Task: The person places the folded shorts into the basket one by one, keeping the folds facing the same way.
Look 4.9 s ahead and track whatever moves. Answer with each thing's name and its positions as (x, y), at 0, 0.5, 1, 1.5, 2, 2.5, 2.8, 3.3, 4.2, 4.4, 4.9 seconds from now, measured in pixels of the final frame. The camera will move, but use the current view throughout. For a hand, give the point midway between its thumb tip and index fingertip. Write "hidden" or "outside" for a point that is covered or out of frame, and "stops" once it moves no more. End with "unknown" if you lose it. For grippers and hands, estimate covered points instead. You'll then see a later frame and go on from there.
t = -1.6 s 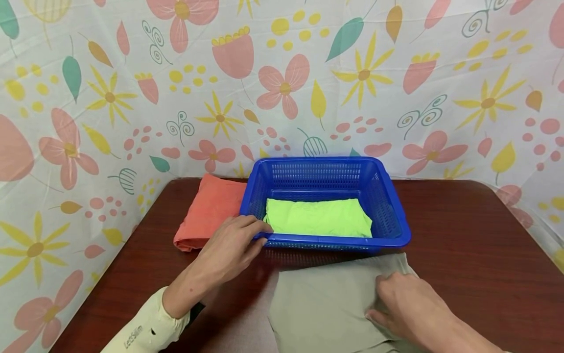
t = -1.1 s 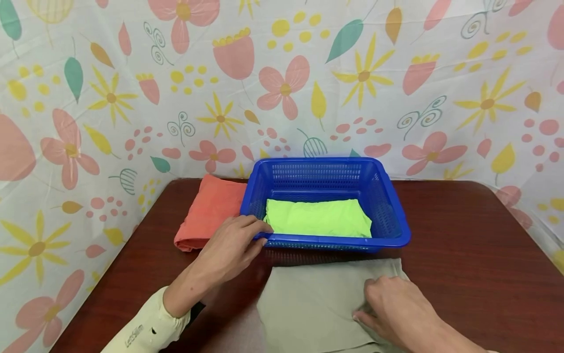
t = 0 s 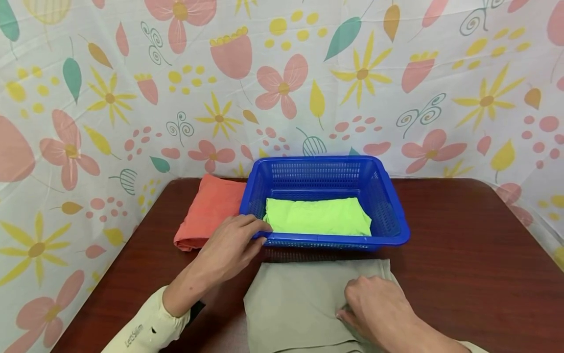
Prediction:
left hand: (277, 237) (277, 237) (277, 237) (277, 236) (277, 236) (264, 239) (257, 248) (258, 266) (266, 262) (268, 263) (275, 272)
right hand: (358, 314) (356, 313) (357, 313) (357, 308) (361, 304) (367, 297) (374, 294) (386, 289) (390, 274) (387, 273) (382, 273)

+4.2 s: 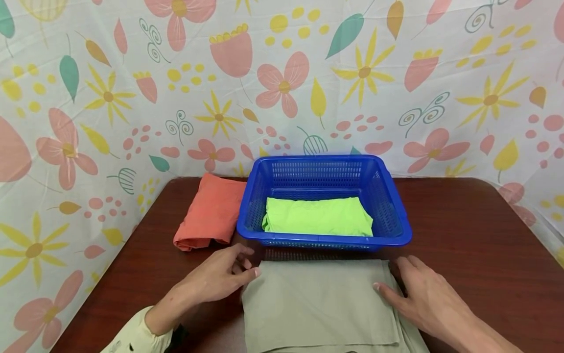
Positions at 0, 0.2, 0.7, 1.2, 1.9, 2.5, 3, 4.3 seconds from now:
left hand: (266, 262) (269, 264) (275, 272) (277, 274) (277, 272) (280, 274) stops
right hand: (391, 275) (388, 274) (384, 274) (381, 270) (378, 268) (379, 270) (379, 269) (379, 281)

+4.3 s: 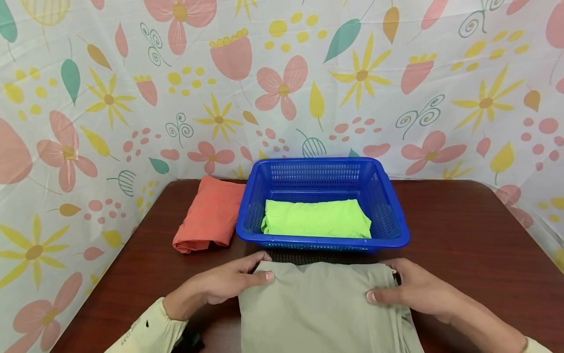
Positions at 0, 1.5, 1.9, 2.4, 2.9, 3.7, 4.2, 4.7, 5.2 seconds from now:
folded khaki shorts: (323, 313) (324, 314) (324, 313) (324, 312) (325, 312) (325, 304) (326, 288) (325, 270) (321, 254)
left hand: (282, 273) (286, 288) (286, 286) (286, 285) (285, 285) (282, 272) (283, 260) (284, 241) (283, 228)
right hand: (377, 282) (375, 288) (375, 284) (378, 286) (380, 285) (381, 273) (383, 260) (381, 246) (375, 230)

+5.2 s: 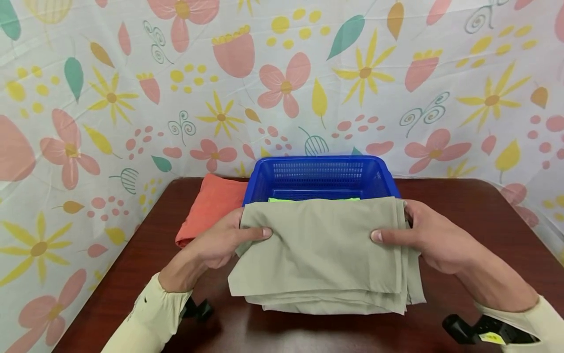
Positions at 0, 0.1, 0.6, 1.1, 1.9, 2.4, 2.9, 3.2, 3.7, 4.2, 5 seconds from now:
folded khaki shorts: (323, 253) (323, 250) (323, 239) (325, 230) (327, 212) (326, 203) (325, 202) (325, 199) stops
left hand: (285, 227) (285, 223) (282, 213) (282, 205) (286, 188) (287, 180) (287, 175) (288, 171) (290, 172) stops
right hand: (378, 229) (377, 226) (378, 214) (380, 206) (378, 186) (375, 178) (372, 176) (370, 175) stops

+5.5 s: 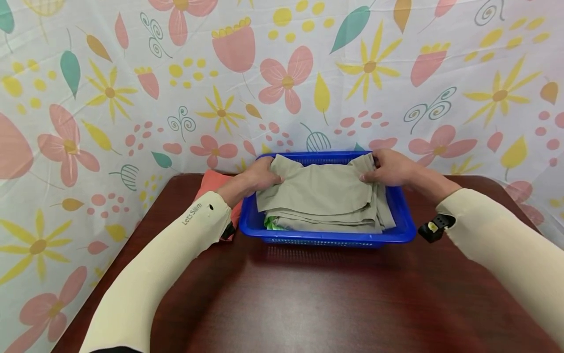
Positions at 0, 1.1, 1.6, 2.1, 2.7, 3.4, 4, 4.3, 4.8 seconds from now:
right hand: (372, 174) (370, 179) (369, 180) (370, 181) (368, 182) (366, 183) (366, 185) (367, 183) (368, 179)

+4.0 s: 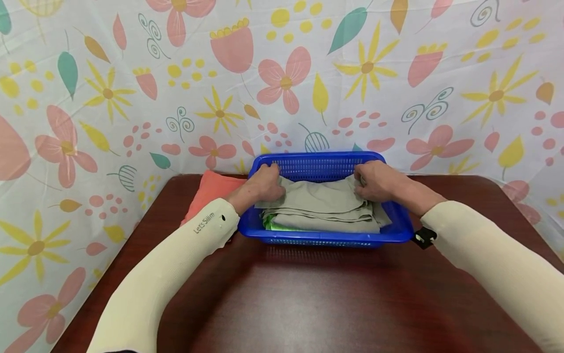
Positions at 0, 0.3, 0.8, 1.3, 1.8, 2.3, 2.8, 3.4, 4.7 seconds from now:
left hand: (289, 176) (291, 177) (293, 174) (291, 170) (285, 175) (273, 182) (252, 185) (232, 190) (211, 195)
right hand: (364, 185) (365, 183) (366, 180) (367, 178) (369, 178) (381, 176) (391, 182) (401, 193) (409, 210)

